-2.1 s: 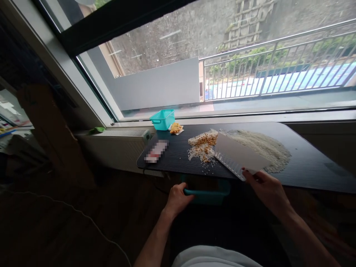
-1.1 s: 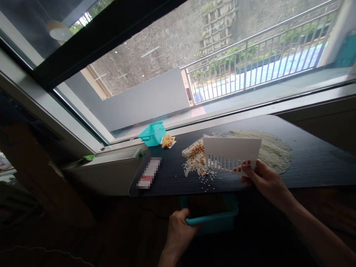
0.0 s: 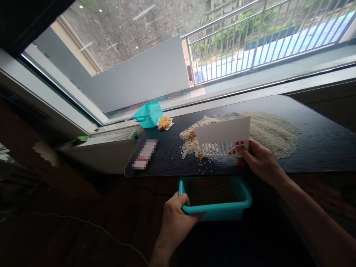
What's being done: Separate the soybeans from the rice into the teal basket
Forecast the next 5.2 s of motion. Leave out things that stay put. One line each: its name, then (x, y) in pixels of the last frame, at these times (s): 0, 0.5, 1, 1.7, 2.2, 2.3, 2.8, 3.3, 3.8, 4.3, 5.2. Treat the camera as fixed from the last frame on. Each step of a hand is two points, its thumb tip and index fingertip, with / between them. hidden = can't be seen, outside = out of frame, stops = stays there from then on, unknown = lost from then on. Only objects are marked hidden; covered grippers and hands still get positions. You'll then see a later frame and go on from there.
white slotted plastic divider: (224, 137) (219, 142) (218, 141) (209, 150) (223, 135) (224, 135) (222, 136) (223, 136) (218, 142) (210, 150) (210, 140)
teal basket with soybeans: (214, 197) (212, 197) (213, 197) (210, 196) (211, 196) (211, 196) (212, 197) (210, 196) (208, 196) (208, 195) (199, 193)
left hand: (198, 210)/(184, 214) (196, 210)/(183, 214) (195, 209)/(183, 213) (194, 208)/(182, 213) (195, 208)/(181, 213) (195, 208)/(181, 212) (196, 208)/(182, 213) (194, 208)/(181, 212) (192, 208)/(180, 212) (192, 208)/(180, 212) (186, 205)/(175, 211)
right hand: (234, 144)/(235, 148) (233, 149)/(233, 152) (231, 150)/(231, 151) (224, 155)/(223, 157) (230, 142)/(232, 144) (229, 141)/(232, 145) (227, 144)/(229, 146) (230, 144)/(232, 147) (227, 149)/(228, 151) (223, 157)/(225, 158) (216, 151)/(219, 151)

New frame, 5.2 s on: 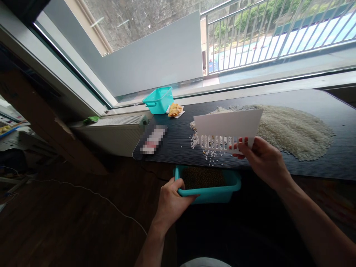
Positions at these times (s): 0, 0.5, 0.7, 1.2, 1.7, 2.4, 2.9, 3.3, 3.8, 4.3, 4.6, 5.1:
white slotted plastic divider: (228, 131) (222, 137) (224, 143) (225, 151) (231, 156) (252, 142) (256, 133) (257, 130) (260, 118) (235, 134) (247, 137) (259, 144)
teal basket with soybeans: (207, 184) (209, 184) (210, 185) (215, 188) (215, 189) (214, 189) (214, 188) (214, 189) (218, 190) (220, 189) stops
left hand: (192, 192)/(181, 197) (194, 193)/(182, 196) (195, 194)/(182, 198) (199, 197)/(186, 199) (198, 197)/(186, 199) (198, 197)/(186, 200) (198, 196)/(187, 199) (198, 196)/(187, 200) (200, 198)/(189, 200) (201, 198)/(189, 199) stops
right hand: (235, 143)/(236, 144) (232, 147)/(232, 147) (235, 154)/(234, 156) (236, 166)/(237, 169) (239, 174)/(240, 179) (252, 160)/(257, 167) (257, 151)/(262, 160) (258, 145)/(264, 154) (265, 134)/(268, 140) (243, 146)/(248, 156) (252, 152)/(256, 158) (266, 164)/(269, 166)

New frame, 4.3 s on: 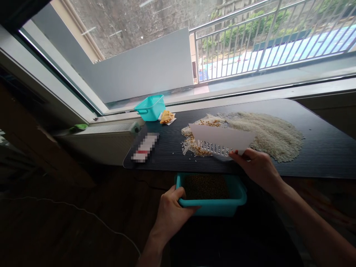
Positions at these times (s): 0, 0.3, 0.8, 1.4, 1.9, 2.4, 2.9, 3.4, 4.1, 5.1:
white slotted plastic divider: (222, 139) (232, 142) (242, 149) (241, 157) (234, 148) (235, 148) (235, 154) (240, 150) (240, 149) (233, 155)
right hand: (229, 151)/(234, 159) (237, 156)/(241, 162) (249, 166)/(252, 168) (252, 175)/(253, 175) (239, 163)/(243, 166) (240, 165)/(243, 167) (242, 171)/(243, 171) (246, 169)/(247, 168) (246, 168)/(245, 167) (239, 174)/(239, 174)

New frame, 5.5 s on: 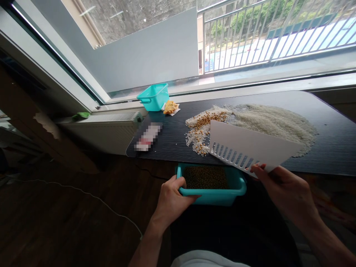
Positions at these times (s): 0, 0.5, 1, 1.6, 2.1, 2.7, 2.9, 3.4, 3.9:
white slotted plastic divider: (249, 148) (237, 147) (232, 152) (247, 139) (236, 141) (233, 146) (234, 149) (234, 146) (243, 133)
teal basket with soybeans: (210, 183) (208, 183) (207, 182) (206, 183) (206, 183) (204, 182) stops
right hand: (250, 166)/(252, 170) (242, 164)/(241, 166) (240, 170)/(238, 173) (247, 158)/(246, 161) (238, 159)/(240, 164) (239, 163)/(239, 165) (237, 167)/(236, 170) (235, 166)/(235, 168) (243, 151)/(246, 156)

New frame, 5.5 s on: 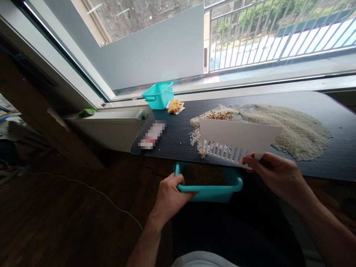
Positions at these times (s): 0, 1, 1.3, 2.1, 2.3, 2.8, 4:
white slotted plastic divider: (236, 141) (234, 143) (229, 149) (224, 145) (243, 139) (230, 136) (226, 143)
right hand: (240, 156)/(242, 158) (237, 158)/(239, 162) (236, 166)/(237, 167) (230, 161)/(233, 164) (242, 156)/(245, 160) (233, 152)/(235, 157) (228, 164)/(229, 166)

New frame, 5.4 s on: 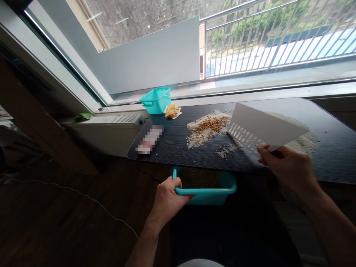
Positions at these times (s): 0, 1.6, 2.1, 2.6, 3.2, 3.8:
white slotted plastic divider: (262, 129) (233, 146) (267, 144) (280, 157) (230, 160) (254, 136)
teal basket with soybeans: (204, 185) (208, 187) (210, 187) (214, 188) (205, 186) (205, 185)
left hand: (189, 192)/(177, 195) (193, 194)/(180, 194) (194, 194)/(181, 195) (198, 195)/(183, 195) (190, 193)/(177, 194) (189, 192)/(177, 194)
right hand: (256, 147)/(258, 151) (239, 158)/(242, 168) (272, 172)/(278, 178) (279, 179)/(282, 181) (235, 175)/(235, 182) (252, 156)/(256, 162)

